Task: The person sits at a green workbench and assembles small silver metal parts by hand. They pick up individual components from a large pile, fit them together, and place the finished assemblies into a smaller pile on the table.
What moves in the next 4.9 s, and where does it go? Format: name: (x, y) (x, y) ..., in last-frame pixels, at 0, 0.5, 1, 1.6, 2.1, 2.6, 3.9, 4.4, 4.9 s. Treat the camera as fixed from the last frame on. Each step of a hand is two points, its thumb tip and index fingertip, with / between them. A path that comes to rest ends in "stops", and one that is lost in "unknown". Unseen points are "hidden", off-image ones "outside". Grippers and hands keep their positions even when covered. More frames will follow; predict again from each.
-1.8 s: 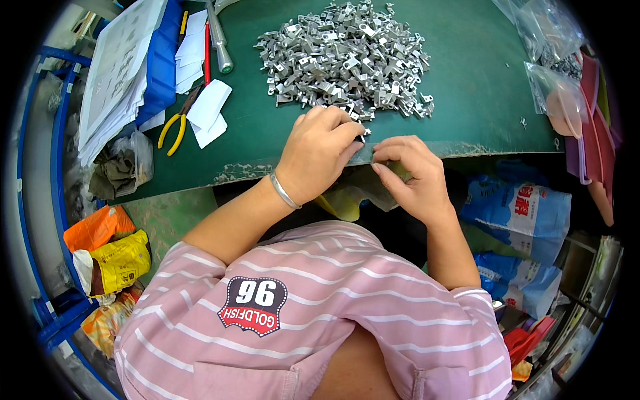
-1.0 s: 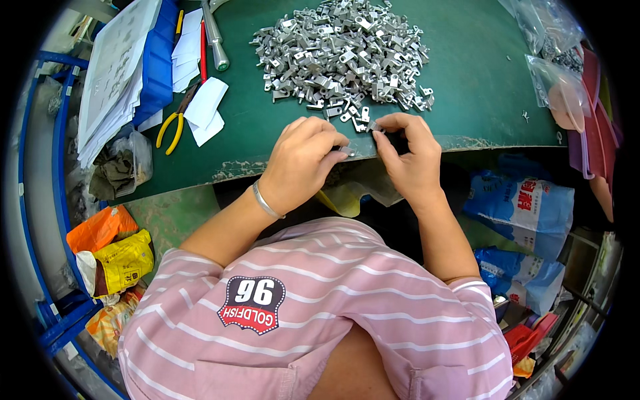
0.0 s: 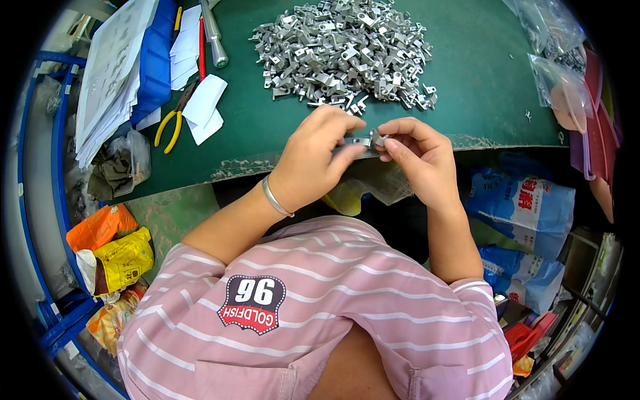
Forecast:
yellow plastic bag: (355, 190) (355, 190) (355, 190) (355, 190) (355, 190) (355, 190) (355, 190) (321, 183) (332, 188)
small silver metal bracket: (358, 143) (357, 168) hidden hidden hidden hidden hidden hidden hidden
small silver metal bracket: (378, 141) (378, 157) (377, 175) hidden hidden hidden hidden hidden hidden
small silver metal bracket: hidden (335, 107) (337, 116) (346, 141) hidden hidden hidden hidden hidden
small silver metal bracket: hidden hidden hidden (365, 121) (362, 126) (351, 166) hidden hidden hidden
small silver metal bracket: hidden hidden hidden hidden hidden (345, 115) (344, 148) hidden hidden
small silver metal bracket: hidden hidden hidden hidden hidden (351, 104) (361, 126) (341, 151) hidden
left hand: (355, 147)/(357, 129) (348, 179)/(350, 168) (332, 137)/(337, 111) (340, 149)/(343, 138) (347, 126)/(348, 115) (337, 147)/(338, 127) (335, 163)/(337, 157) (329, 219)/(346, 212) (339, 188)/(350, 174)
right hand: (384, 141)/(377, 129) (388, 163)/(384, 149) (392, 161)/(385, 148) (388, 140)/(395, 125) (372, 137)/(370, 130) (356, 115)/(357, 108) (367, 141)/(376, 118) (350, 158)/(342, 136) (323, 141)/(305, 122)

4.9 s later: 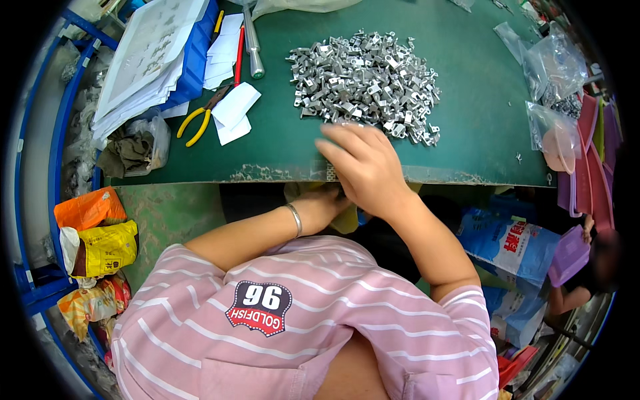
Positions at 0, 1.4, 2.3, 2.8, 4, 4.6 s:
yellow plastic bag: (335, 208) (333, 199) (336, 197) (352, 209) stops
small silver metal bracket: hidden hidden hidden hidden (357, 175) (361, 191)
small silver metal bracket: hidden hidden hidden hidden (388, 154) (370, 188)
left hand: (340, 211)/(350, 199) (343, 225)/(352, 216) (353, 235)/(365, 229) (364, 171)/(372, 158) (350, 177)/(357, 169) (348, 194)/(356, 188)
right hand: (338, 163)/(326, 143) (390, 188)/(392, 181) (394, 188)/(394, 184) (399, 163)/(401, 155) (384, 161)/(389, 144) (375, 196)/(376, 187)

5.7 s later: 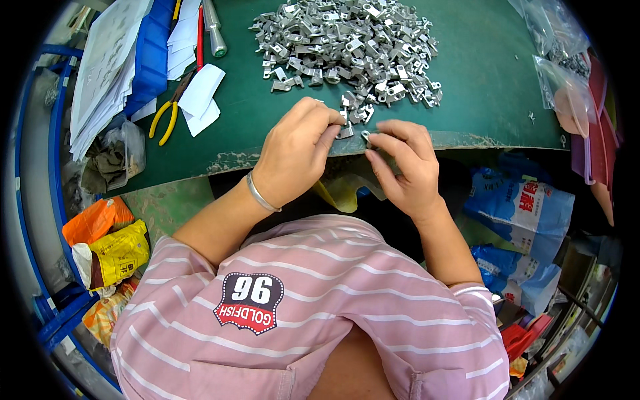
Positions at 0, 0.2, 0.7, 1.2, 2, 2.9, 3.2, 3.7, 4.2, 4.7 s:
small silver metal bracket: (345, 131) (352, 146) hidden hidden hidden hidden hidden hidden hidden hidden
small silver metal bracket: (366, 137) (360, 153) hidden hidden hidden hidden hidden hidden hidden hidden
small silver metal bracket: hidden (335, 118) (351, 124) (340, 147) hidden hidden hidden hidden hidden hidden
small silver metal bracket: hidden hidden hidden hidden hidden (342, 103) (332, 115) (323, 132) (333, 137) (328, 139)
small silver metal bracket: hidden hidden hidden hidden hidden (348, 116) (348, 116) (348, 116) (354, 126) (348, 135)
left hand: (332, 131)/(338, 123) (340, 153)/(346, 143) (339, 136)/(343, 128) (329, 144)/(335, 133) (334, 136)/(336, 125) (332, 120)/(339, 110) (328, 114)/(333, 105) (306, 138)/(310, 127) (334, 148)/(338, 125) (333, 148)/(335, 129)
right hand: (372, 154)/(372, 144) (366, 170)/(364, 160) (375, 138)/(377, 128) (379, 122)/(386, 117) (375, 157)/(373, 146) (379, 124)/(375, 107) (377, 140)/(373, 129) (361, 135)/(356, 125) (362, 128)/(368, 119) (360, 133)/(357, 126)

